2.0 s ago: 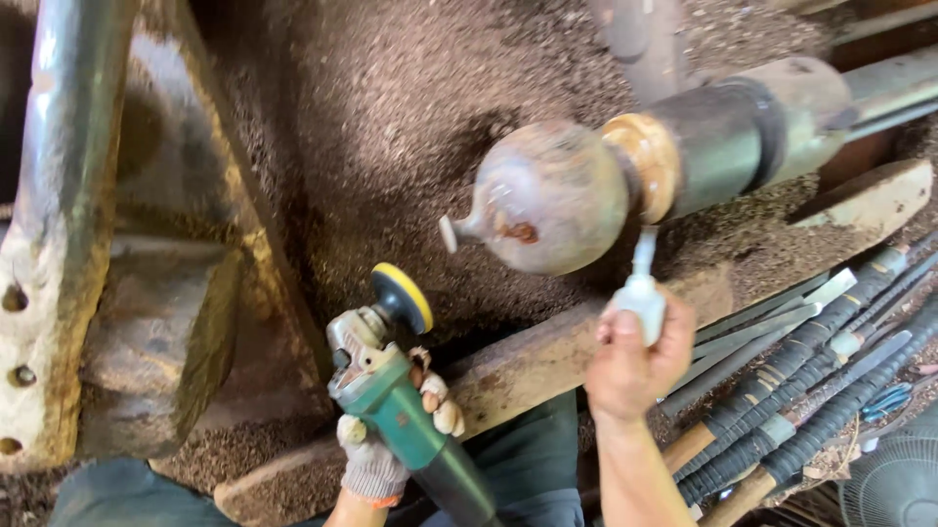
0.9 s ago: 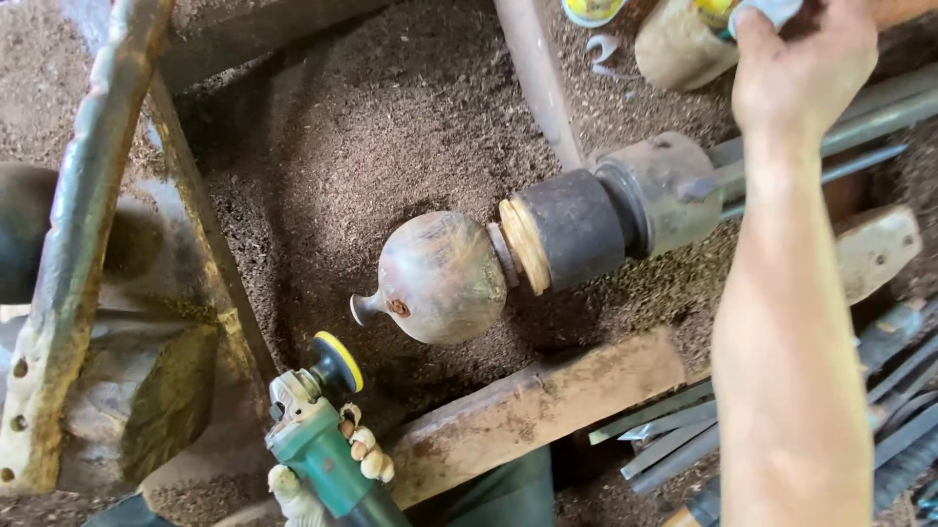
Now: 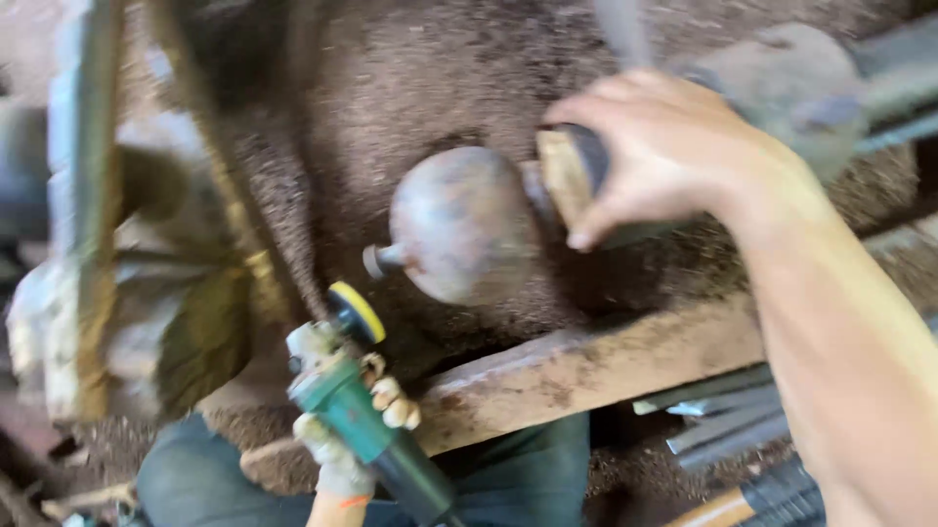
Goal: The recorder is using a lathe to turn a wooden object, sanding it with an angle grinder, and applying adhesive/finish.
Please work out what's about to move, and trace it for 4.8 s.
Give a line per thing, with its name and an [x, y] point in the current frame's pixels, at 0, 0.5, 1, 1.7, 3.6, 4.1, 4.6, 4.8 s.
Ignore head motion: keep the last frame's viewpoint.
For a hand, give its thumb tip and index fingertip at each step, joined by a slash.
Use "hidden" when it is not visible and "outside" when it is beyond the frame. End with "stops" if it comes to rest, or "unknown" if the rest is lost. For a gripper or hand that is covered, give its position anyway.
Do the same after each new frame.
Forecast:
green angle grinder with yellow sanding pad: [349, 404] [394, 432] [452, 388] [407, 416] hidden hidden [395, 471] [500, 399]
round wooden vase on lathe chuck: [465, 227] [477, 223] [483, 213] [469, 218] [477, 225] stops
left hand: [298, 424]/[369, 374] [384, 474]/[418, 382] [491, 434]/[483, 359] [448, 466]/[434, 385] unknown
right hand: [584, 252]/[559, 113] [597, 253]/[591, 116] [591, 253]/[594, 123] [588, 230]/[604, 180] unknown

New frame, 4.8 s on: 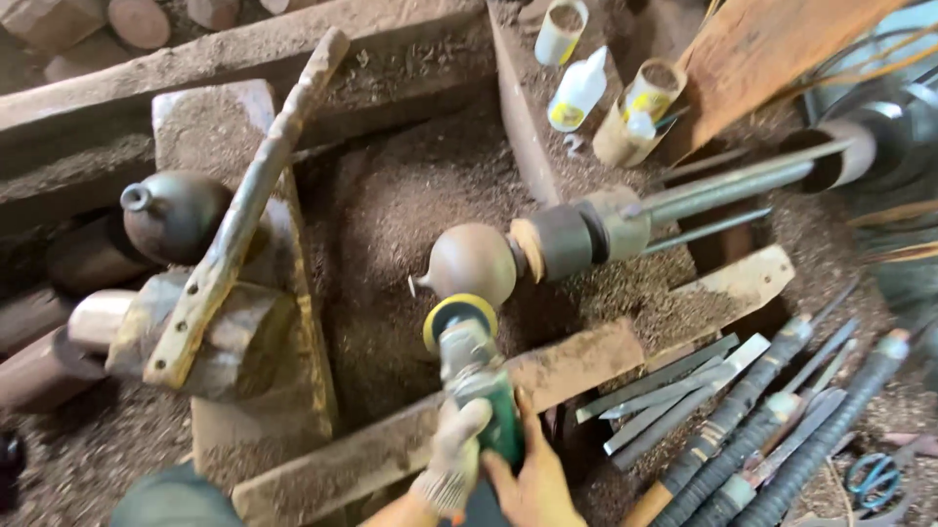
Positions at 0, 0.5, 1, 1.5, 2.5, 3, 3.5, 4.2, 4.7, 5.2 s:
green angle grinder with yellow sanding pad: [478, 389] [506, 375] [516, 368] [530, 363] [535, 365] [529, 364] [528, 366] [518, 367] [515, 372] [494, 369]
left hand: [474, 409]/[488, 375] [517, 392]/[522, 371] [541, 384]/[536, 362] [576, 369]/[557, 352] [584, 366]/[545, 355] [566, 372]/[545, 349] [552, 381]/[540, 356] [537, 384]/[529, 356] [528, 390]/[521, 359] [497, 397]/[508, 365]
right hand: [483, 462]/[518, 395] [510, 433]/[544, 379] [519, 425]/[543, 381] [530, 415]/[538, 384] [548, 406]/[521, 391] [538, 411]/[533, 381] [529, 413]/[538, 376] [518, 416]/[536, 374] [514, 417]/[536, 373] [496, 420]/[533, 366]

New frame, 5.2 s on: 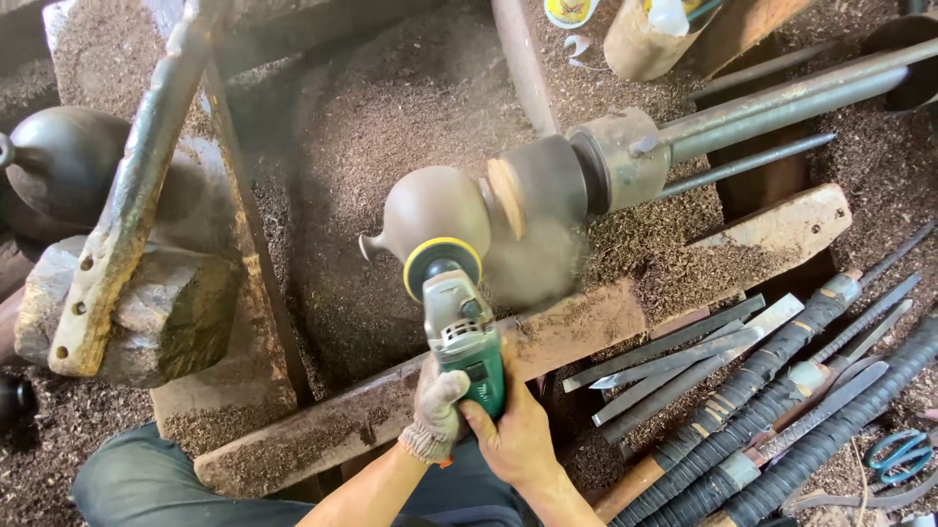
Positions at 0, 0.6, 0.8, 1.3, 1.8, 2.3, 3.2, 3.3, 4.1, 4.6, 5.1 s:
green angle grinder with yellow sanding pad: [463, 346] [508, 327] [519, 324] [526, 322] [528, 324] [524, 326] [510, 330] [506, 331] [472, 360] [546, 327] [502, 329]
left hand: [463, 380]/[482, 338] [523, 349]/[511, 318] [548, 340]/[527, 312] [565, 332]/[527, 318] [553, 342]/[529, 316] [537, 347]/[525, 315] [511, 357]/[513, 322] [505, 358]/[510, 321] [438, 381]/[472, 347] [498, 353]/[511, 332] [456, 344]/[487, 330]
right hand: [463, 405]/[510, 339] [512, 385]/[529, 341] [531, 378]/[532, 342] [543, 367]/[524, 340] [543, 374]/[542, 342] [535, 375]/[543, 338] [508, 382]/[530, 338] [503, 383]/[529, 337] [508, 434]/[519, 379] [593, 407]/[577, 387] [534, 414]/[547, 379]

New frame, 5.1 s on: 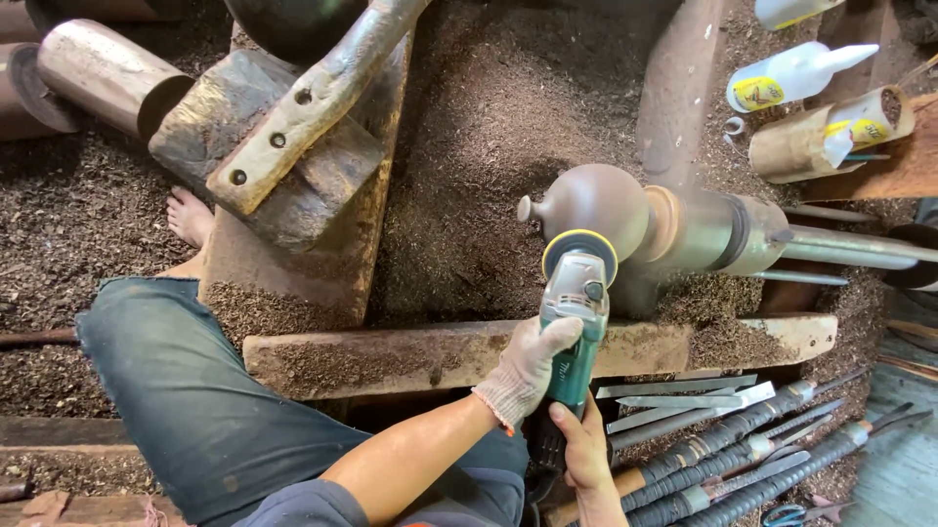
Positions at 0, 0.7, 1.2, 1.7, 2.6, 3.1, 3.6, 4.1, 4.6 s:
green angle grinder with yellow sanding pad: [575, 325] [520, 324] [504, 315] [504, 306] [550, 326] [519, 307] [512, 304] [536, 309] [594, 318]
left hand: [576, 327]/[588, 324] [489, 297]/[538, 311] [468, 283]/[520, 294] [465, 281]/[519, 289] [518, 306]/[573, 319] [477, 279]/[540, 286] [471, 273]/[536, 292] [497, 287]/[553, 293] [612, 328]/[614, 320]
right hand: [555, 406]/[561, 379] [509, 392]/[533, 367] [490, 374]/[527, 346] [490, 373]/[536, 339] [537, 402]/[573, 362] [511, 378]/[563, 342] [503, 375]/[557, 337] [519, 390]/[581, 345] [562, 395]/[614, 360]

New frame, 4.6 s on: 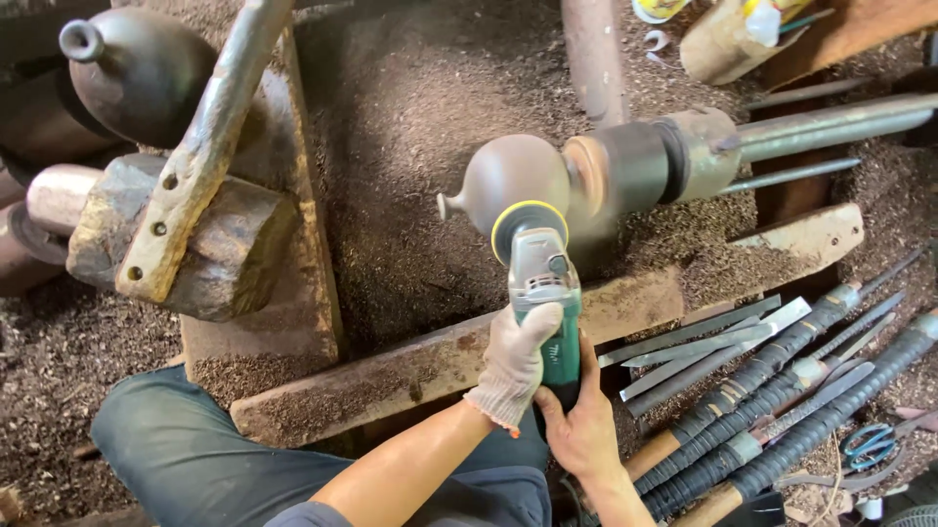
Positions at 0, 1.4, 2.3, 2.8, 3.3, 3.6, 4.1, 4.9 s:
green angle grinder with yellow sanding pad: [545, 300] [506, 316] [383, 301] [419, 304] [602, 415] outside [632, 517] outside
left hand: [552, 310]/[564, 297] [520, 341]/[528, 312] [352, 280]/[419, 284] [415, 335]/[457, 297] [598, 475]/[616, 410] [610, 442]/[616, 371] [428, 204]/[390, 184] [441, 166]/[447, 109]
right hand: [536, 387]/[586, 335] [518, 406]/[549, 349] [401, 388]/[467, 324] [407, 413]/[481, 335] outside/[588, 426] outside [580, 505]/outside [657, 500]/[676, 525]

